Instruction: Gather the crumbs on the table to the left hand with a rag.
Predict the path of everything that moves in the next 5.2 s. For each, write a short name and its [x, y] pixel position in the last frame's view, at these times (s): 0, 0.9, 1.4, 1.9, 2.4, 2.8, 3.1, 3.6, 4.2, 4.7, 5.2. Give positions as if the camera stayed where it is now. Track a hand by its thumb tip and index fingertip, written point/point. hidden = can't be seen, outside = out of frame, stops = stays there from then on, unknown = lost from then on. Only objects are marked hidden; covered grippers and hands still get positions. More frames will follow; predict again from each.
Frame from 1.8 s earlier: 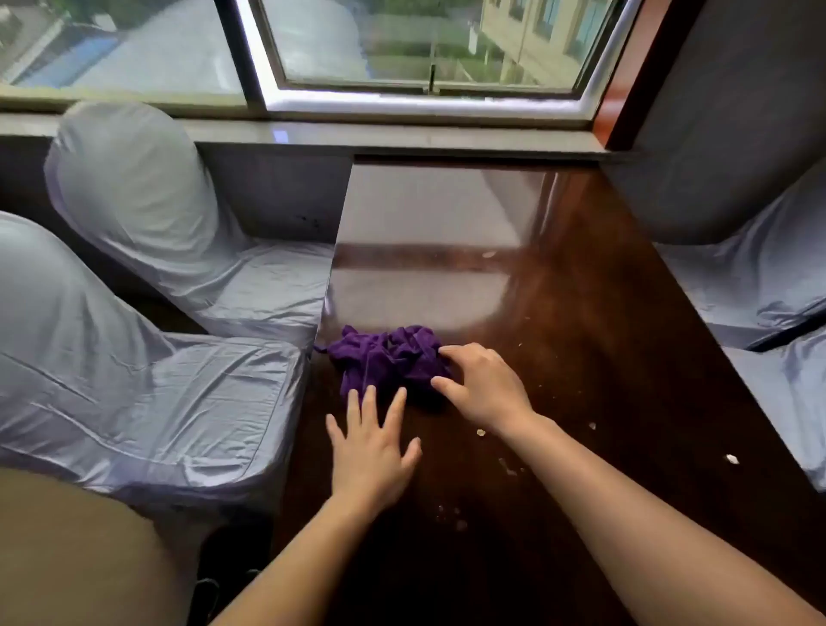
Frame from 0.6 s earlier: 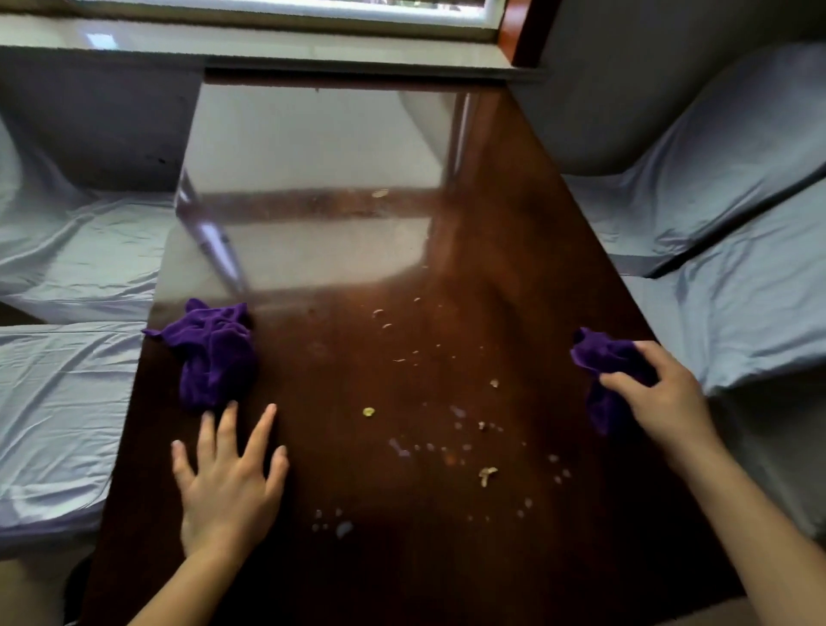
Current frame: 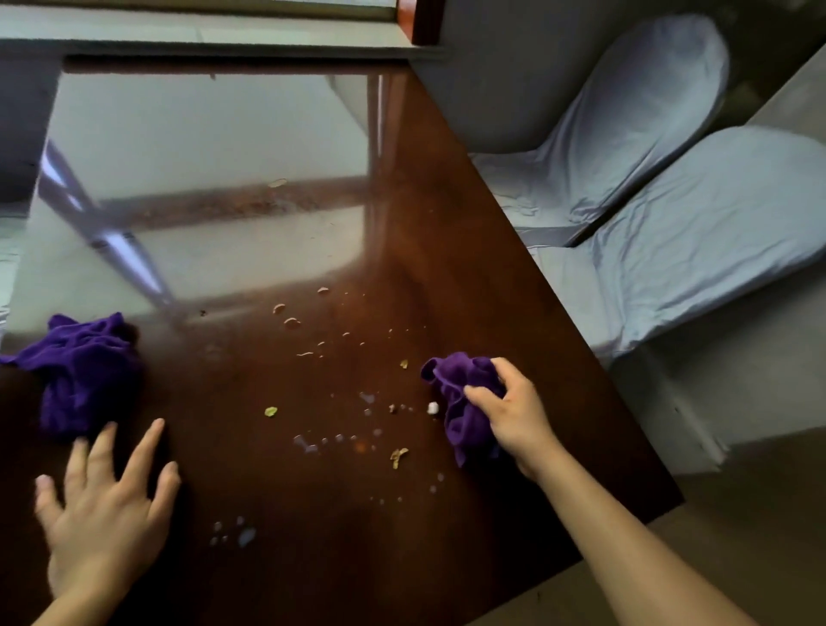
purple rag: [466, 401] [421, 403] [330, 403] [331, 358] [316, 427] [407, 434] [279, 470] [371, 491] [348, 389] [298, 426] [167, 541]
bunch of food crumbs: [391, 416] [348, 434] [315, 430] [290, 458] [285, 472] [306, 475] [262, 507] [286, 481] [286, 481] [286, 481] [172, 591]
left hand: [168, 464]/[149, 420] [171, 467]/[152, 425] [170, 469]/[151, 426] [170, 467]/[153, 426] [160, 470]/[148, 429] [161, 470]/[147, 428] [158, 469]/[147, 430] [154, 469]/[146, 430] [145, 470]/[145, 436] [109, 477]/[122, 449] [21, 569]/[54, 521]
right hand: [464, 390]/[465, 378] [431, 392]/[432, 380] [334, 412]/[331, 392] [319, 356]/[307, 341] [326, 428]/[300, 406] [411, 454]/[412, 426] [289, 470]/[285, 447] [371, 507]/[372, 479] [349, 399]/[347, 378] [302, 418]/[284, 399] [172, 542]/[159, 518]

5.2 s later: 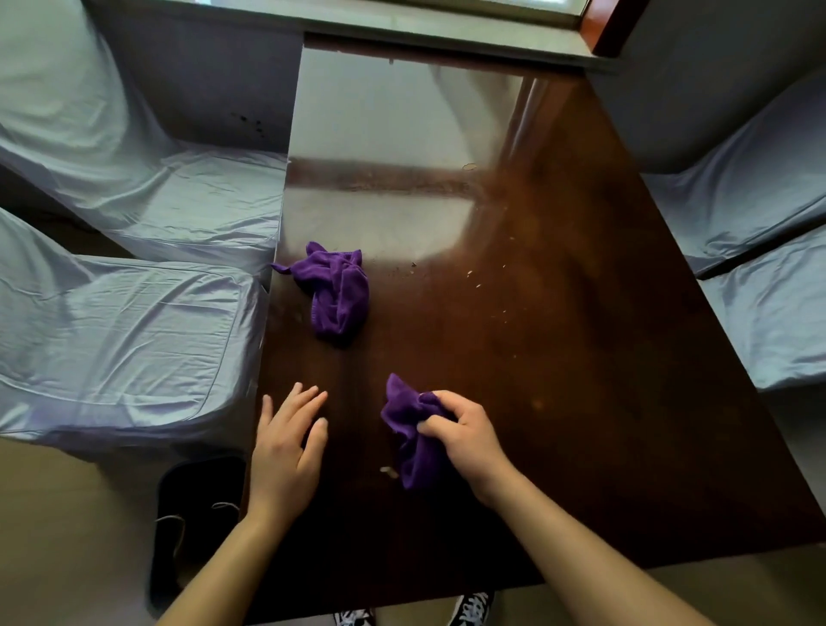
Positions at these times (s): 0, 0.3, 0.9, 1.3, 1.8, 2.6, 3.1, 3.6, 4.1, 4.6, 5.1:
purple rag: [414, 428] [506, 420] [410, 434] [441, 510] [397, 480] [383, 422] [336, 457] [375, 446] [222, 476] [323, 440] [230, 488]
bunch of food crumbs: [390, 471] [399, 458] [369, 478] [365, 459] [348, 449] [311, 464] [316, 467] [284, 459] [211, 459] [237, 482] [241, 482]
left hand: [320, 418]/[324, 394] [302, 433]/[297, 403] [284, 431]/[268, 404] [246, 424]/[246, 401] [246, 423]/[255, 401] [225, 433]/[257, 417] [217, 436]/[254, 421] [218, 441]/[252, 426] [226, 445]/[252, 432] stops
right hand: [419, 431]/[408, 411] [512, 421]/[506, 400] [417, 437]/[419, 419] [431, 515]/[444, 502] [402, 477]/[424, 464] [386, 423]/[375, 400] [332, 467]/[330, 449] [381, 445]/[377, 428] [233, 461]/[221, 445] [325, 431]/[313, 411] [242, 484]/[223, 466]

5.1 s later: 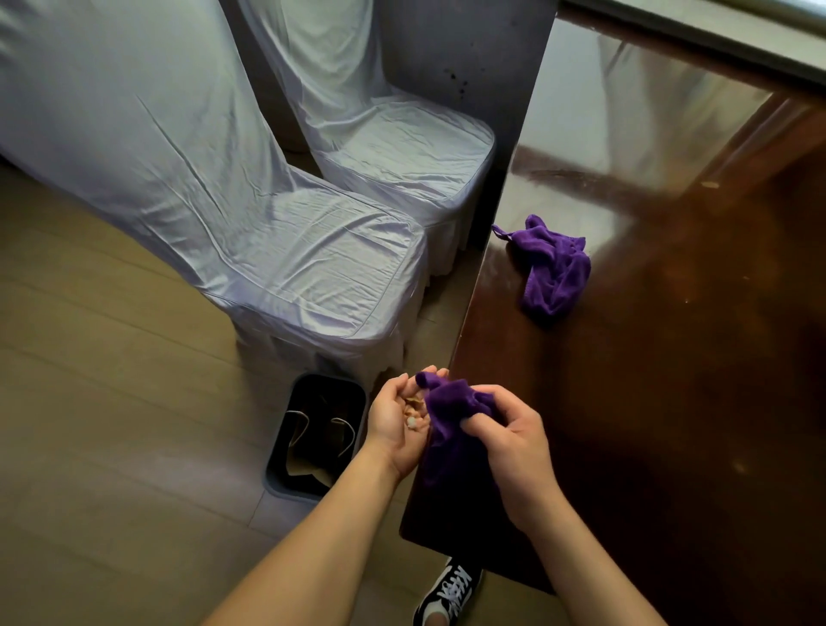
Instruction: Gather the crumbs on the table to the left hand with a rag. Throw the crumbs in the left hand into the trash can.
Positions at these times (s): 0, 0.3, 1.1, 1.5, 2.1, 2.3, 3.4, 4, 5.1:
purple rag: [453, 419] [481, 412] [458, 410] [549, 409] [452, 384] [444, 387] [445, 390] [444, 390] [472, 389]
bunch of food crumbs: [413, 413] [414, 411] [418, 412] [399, 419] [275, 447] [282, 435] hidden hidden hidden
left hand: [411, 377]/[439, 372] [411, 377]/[440, 372] [422, 407]/[443, 370] [398, 382]/[424, 376] [265, 415]/[294, 405] [268, 406]/[297, 398] [292, 404]/[308, 410] [302, 414]/[305, 403] [254, 378]/[289, 376]
right hand: [461, 421]/[452, 397] [492, 413]/[480, 388] [464, 407]/[455, 386] [556, 415]/[551, 388] [450, 411]/[447, 382] [438, 416]/[438, 387] [433, 413]/[437, 385] [433, 412]/[437, 385] [454, 399]/[466, 379]

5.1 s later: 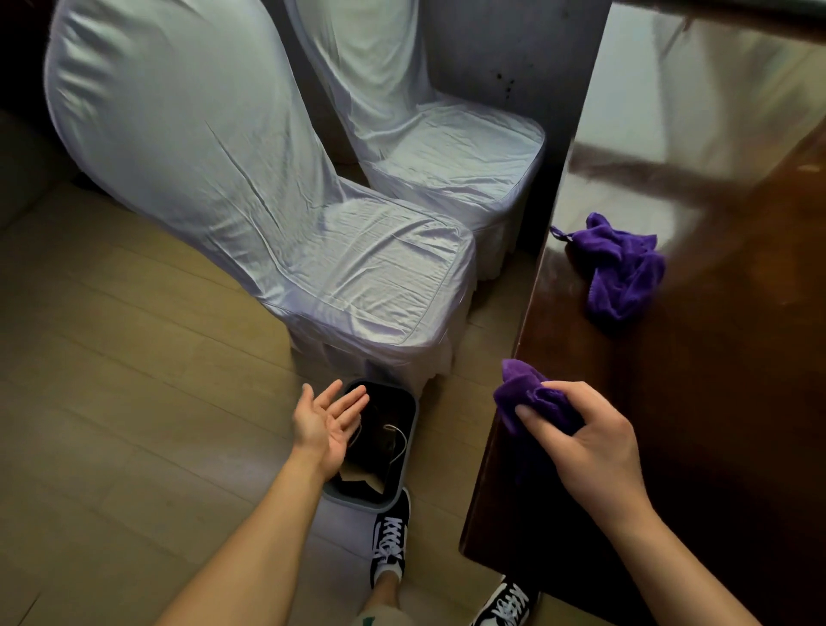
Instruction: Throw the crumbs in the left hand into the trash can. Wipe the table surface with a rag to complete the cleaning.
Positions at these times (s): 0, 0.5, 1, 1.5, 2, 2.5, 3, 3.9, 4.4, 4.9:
purple rag: [534, 403] [744, 488] [716, 312] [684, 250] [683, 261] stops
purple rag: [619, 267] [619, 267] [619, 267] [619, 267] [682, 239] outside outside outside outside outside
left hand: [311, 386]/[343, 384] [503, 369]/[515, 353] [604, 325]/[587, 280] [595, 334]/[579, 294] [598, 334]/[577, 295] [611, 345]/[589, 300] [747, 384]/[758, 343] [720, 368]/[732, 328] stops
right hand: [517, 413]/[529, 391] [769, 470]/[786, 458] [731, 300]/[748, 287] [617, 268]/[641, 229] [705, 260]/[704, 242] [798, 472]/[818, 418] outside outside outside outside

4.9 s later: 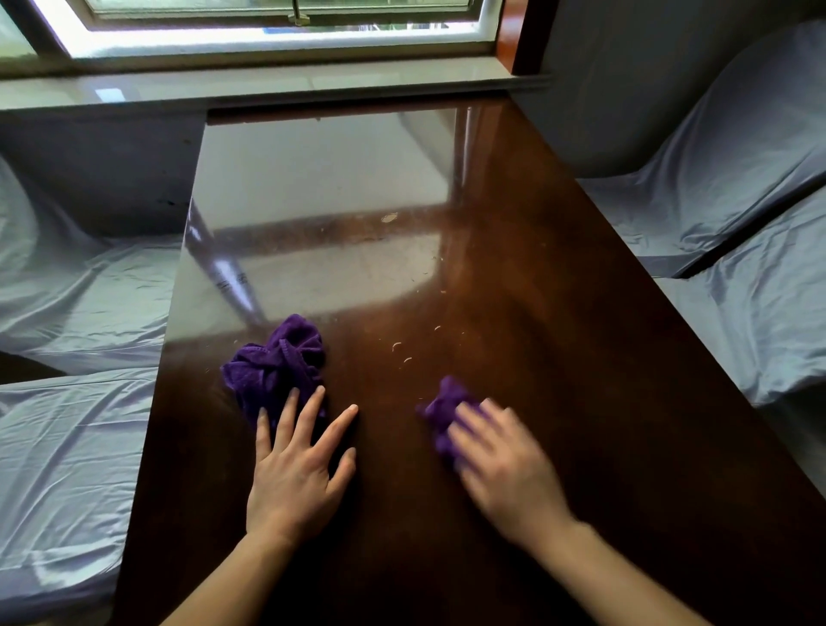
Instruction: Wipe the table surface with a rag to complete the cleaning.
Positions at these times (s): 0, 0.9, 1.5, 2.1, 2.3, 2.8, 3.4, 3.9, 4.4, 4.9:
purple rag: [453, 416] [454, 353] [452, 296] [434, 295] [392, 368] [418, 287] [547, 302] [440, 367] [469, 394] [517, 295]
right hand: [469, 446]/[461, 414] [448, 390]/[445, 362] [443, 318]/[440, 302] [422, 306]/[423, 294] [403, 398]/[389, 380] [401, 311]/[402, 298] [532, 328]/[539, 311] [444, 408]/[440, 384] [522, 333]/[519, 317] [500, 318]/[504, 303]

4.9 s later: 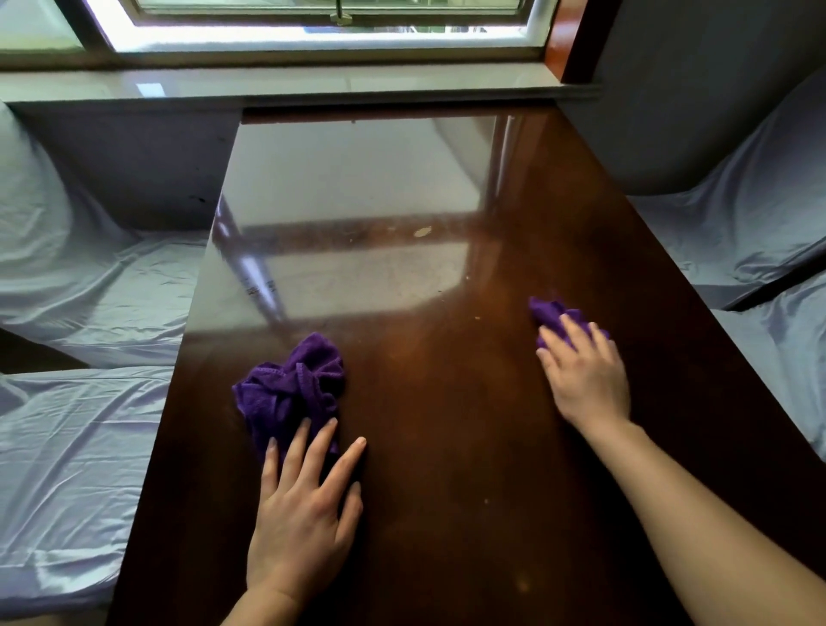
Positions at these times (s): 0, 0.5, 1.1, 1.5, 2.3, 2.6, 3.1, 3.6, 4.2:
purple rag: [560, 327] [465, 338] [373, 381] [370, 303] [547, 349] [542, 401] [712, 417] [630, 580] outside
left hand: [356, 491]/[357, 443] [353, 489]/[352, 437] [352, 491]/[351, 439] [351, 488]/[351, 438] [351, 488]/[348, 439] [352, 487]/[347, 437] [360, 490]/[356, 439] [324, 586]/[325, 515] outside
right hand: [541, 352]/[545, 335] [465, 360]/[465, 338] [383, 402]/[374, 371] [350, 340]/[350, 321] [567, 377]/[559, 364] [528, 441]/[527, 421] [686, 454]/[688, 431] outside/[610, 605] outside

